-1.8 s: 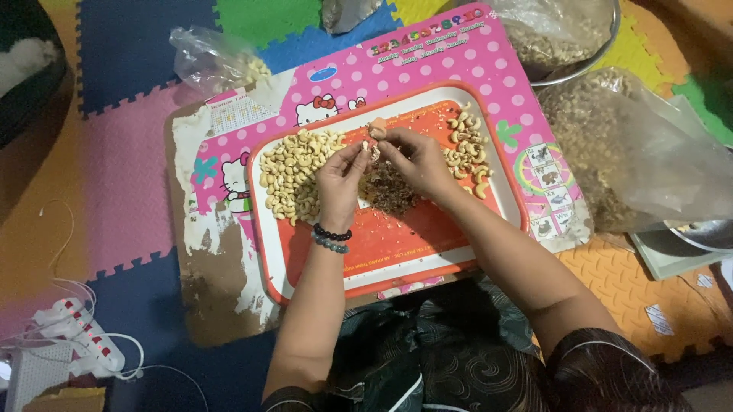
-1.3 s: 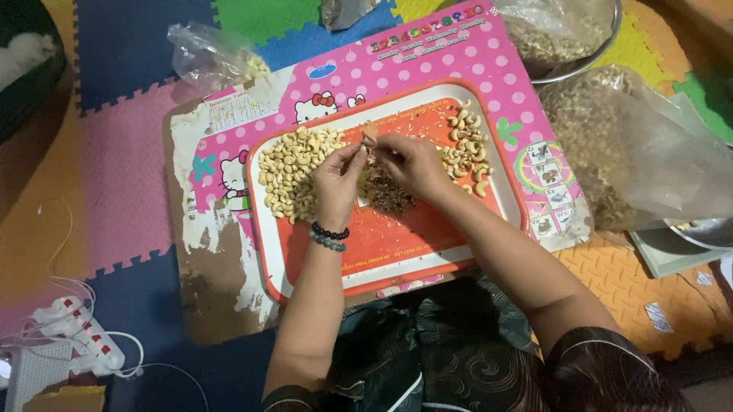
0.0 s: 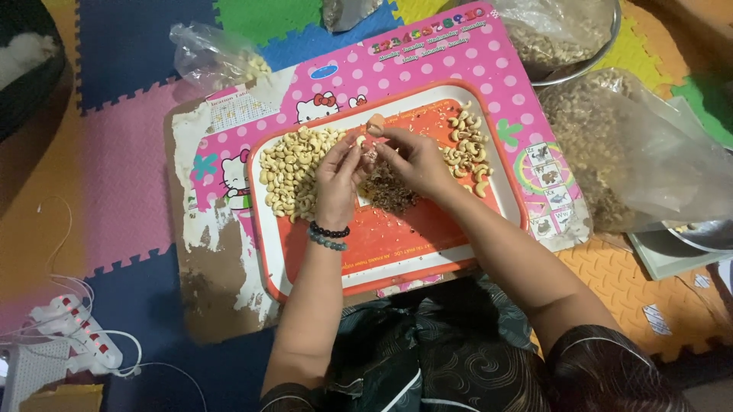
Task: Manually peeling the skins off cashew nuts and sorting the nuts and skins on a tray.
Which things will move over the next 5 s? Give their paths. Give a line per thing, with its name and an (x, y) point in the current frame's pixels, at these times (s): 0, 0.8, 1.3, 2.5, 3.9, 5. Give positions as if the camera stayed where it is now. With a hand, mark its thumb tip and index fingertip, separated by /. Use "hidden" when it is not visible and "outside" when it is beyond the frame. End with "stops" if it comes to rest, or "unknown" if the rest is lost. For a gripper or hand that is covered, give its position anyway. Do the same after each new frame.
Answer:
left hand: (357, 148)/(354, 132) (347, 146)/(352, 141) (357, 148)/(355, 142) (366, 149)/(360, 147) (359, 145)/(356, 146) (352, 144)/(354, 131)

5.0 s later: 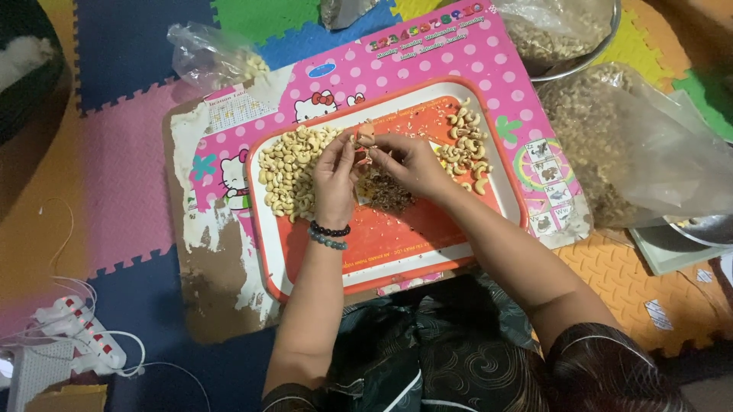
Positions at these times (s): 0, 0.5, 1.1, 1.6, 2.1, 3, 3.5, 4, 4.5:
small peeling knife: (371, 147) (369, 142) (371, 145) (373, 149) (376, 141) (383, 145) (462, 105) (446, 109) (399, 119)
cashew nut: (353, 138) (353, 142) (355, 144) (357, 145) (362, 144) (376, 149) hidden hidden hidden
left hand: (351, 143)/(353, 130) (350, 145)/(357, 137) (353, 144)/(361, 145) (353, 145)/(362, 152) (358, 146)/(362, 150) (370, 151)/(377, 153) (344, 154)/(329, 136) (371, 160)/(371, 147) (363, 154)/(365, 139)
right hand: (371, 150)/(364, 142) (368, 157)/(361, 136) (368, 157)/(363, 138) (374, 153)/(367, 144) (377, 150)/(372, 140) (390, 147)/(381, 140) (458, 121)/(458, 87) (453, 124)/(442, 95) (399, 124)/(397, 96)

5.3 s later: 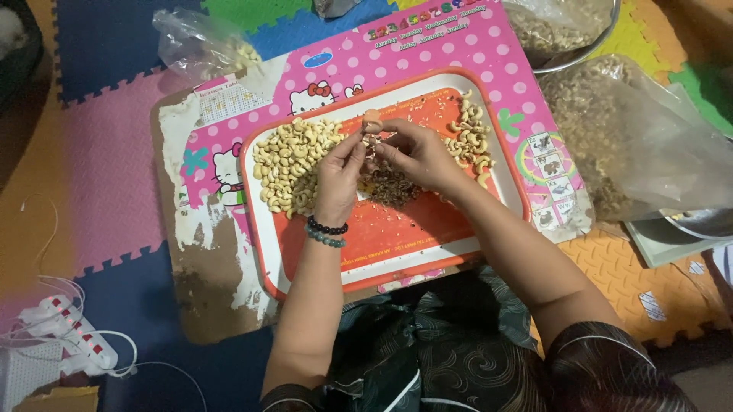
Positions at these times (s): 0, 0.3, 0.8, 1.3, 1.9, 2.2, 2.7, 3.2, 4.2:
small peeling knife: (378, 135) (377, 137) (378, 135) (376, 137) (377, 135) (377, 136) (374, 137) (376, 135) (419, 113)
left hand: (361, 146)/(362, 130) (361, 144)/(363, 133) (362, 142)/(368, 138) (369, 146)/(371, 137) (366, 147)/(361, 132) (369, 149)/(363, 136) (365, 146)/(365, 140) (365, 146)/(363, 136) (330, 136)/(334, 132)
right hand: (379, 151)/(372, 130) (378, 147)/(371, 134) (387, 145)/(374, 134) (386, 149)/(376, 139) (380, 149)/(372, 130) (380, 152)/(372, 131) (387, 142)/(374, 140) (377, 152)/(369, 132) (413, 121)/(409, 94)

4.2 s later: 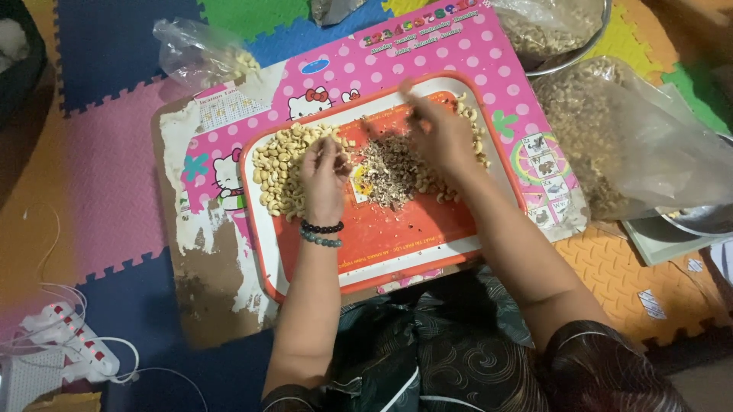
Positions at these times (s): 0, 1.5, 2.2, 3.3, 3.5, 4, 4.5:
small peeling knife: (415, 117) (375, 136) (371, 137) (373, 136) (385, 128) (419, 108) (388, 125)
left hand: (329, 141)/(332, 138) (351, 142)/(352, 128) (356, 144)/(353, 133) (349, 141)/(354, 140) (344, 139)/(348, 139) (351, 146)/(352, 137) (349, 144)/(352, 137)
right hand: (409, 124)/(405, 98) (377, 146)/(369, 130) (376, 147)/(367, 137) (372, 146)/(365, 132) (383, 140)/(381, 135) (412, 127)/(410, 79) (385, 134)/(379, 115)

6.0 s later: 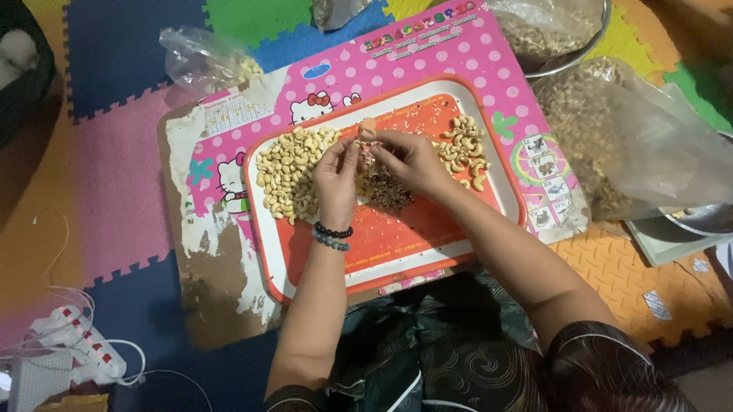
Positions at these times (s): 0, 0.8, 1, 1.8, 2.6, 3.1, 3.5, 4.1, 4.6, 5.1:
small peeling knife: (372, 141) (374, 140) (373, 141) (370, 146) (372, 141) (389, 129) (368, 144) stops
right hand: (373, 150)/(365, 137) (375, 150)/(369, 138) (372, 151)/(365, 140) (371, 153)/(362, 144) (375, 150)/(367, 140) (386, 137)/(381, 122) (372, 155)/(365, 140) (373, 152)/(365, 134) (377, 154)/(366, 141) (380, 150)/(369, 141)

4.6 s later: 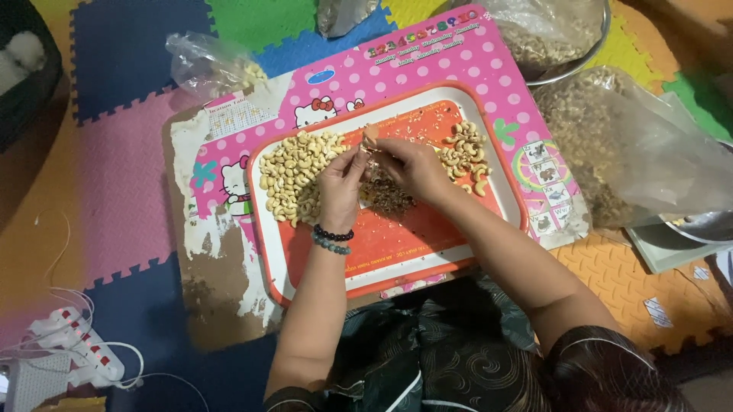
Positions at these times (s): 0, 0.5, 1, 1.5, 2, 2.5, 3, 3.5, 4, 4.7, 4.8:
small peeling knife: (376, 149) (376, 147) (376, 145) (399, 133) (455, 128) (392, 129) (377, 146) stops
cashew nut: hidden hidden hidden hidden hidden (380, 149) (368, 153) stops
right hand: (381, 158)/(370, 145) (384, 153)/(373, 145) (378, 158)/(370, 142) (400, 141)/(390, 127) (451, 146)/(448, 118) (373, 162)/(378, 110) (380, 163)/(370, 141) (386, 163)/(372, 153) (380, 157)/(373, 141) stops

